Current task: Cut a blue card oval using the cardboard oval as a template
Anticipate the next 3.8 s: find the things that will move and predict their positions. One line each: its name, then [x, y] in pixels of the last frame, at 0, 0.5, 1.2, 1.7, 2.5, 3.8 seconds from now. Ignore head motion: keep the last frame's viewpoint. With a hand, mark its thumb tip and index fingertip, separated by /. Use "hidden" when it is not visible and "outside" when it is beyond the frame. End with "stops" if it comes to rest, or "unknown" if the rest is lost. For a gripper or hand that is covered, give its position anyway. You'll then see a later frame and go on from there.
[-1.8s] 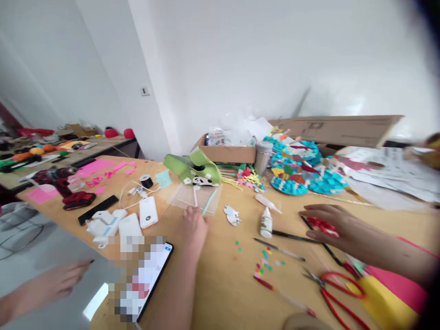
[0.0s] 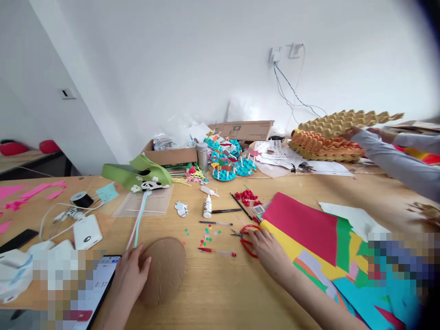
stack of cardboard ovals: [162, 270] [163, 268] [156, 255] stops
red-handled scissors: [247, 237] [201, 273] [209, 266] stops
red pen: [217, 252] [217, 252] [218, 218] [223, 223] [227, 196] [190, 184]
clear pen with black cap: [216, 223] [216, 223] [216, 223] [215, 226] [228, 203] [189, 185]
black pen: [227, 211] [227, 211] [227, 211] [230, 211] [235, 212] [191, 186]
white glue bottle: [208, 206] [208, 206] [208, 206] [208, 206] [208, 206] [199, 179]
left hand: [147, 254]/[144, 246] [163, 245]/[161, 234] [177, 256]/[178, 248] [177, 257]/[179, 249] [176, 259]/[180, 251] [184, 260]/[181, 254]
right hand: [260, 241]/[249, 232] [215, 273]/[208, 272] [228, 218]/[223, 217] [232, 225]/[223, 223] [223, 197]/[224, 200] [187, 188]/[192, 187]

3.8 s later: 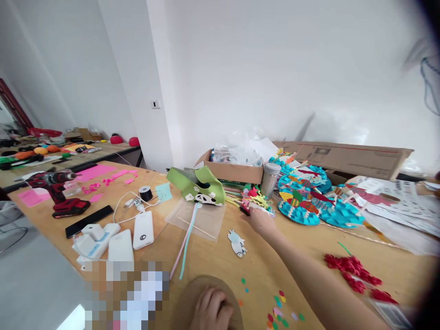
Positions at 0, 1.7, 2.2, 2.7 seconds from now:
left hand: [235, 328]/[231, 313] outside/[235, 309] outside/[235, 306] unknown

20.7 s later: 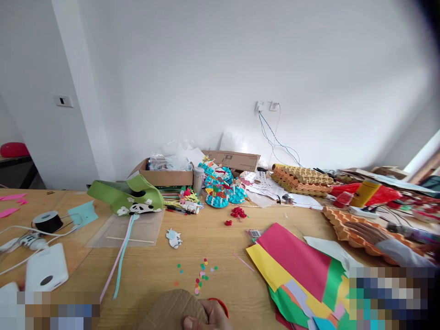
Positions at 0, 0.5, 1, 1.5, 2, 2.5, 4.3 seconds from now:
stack of cardboard ovals: hidden hidden [192, 304] [212, 310] [202, 309] [205, 313] [201, 290]

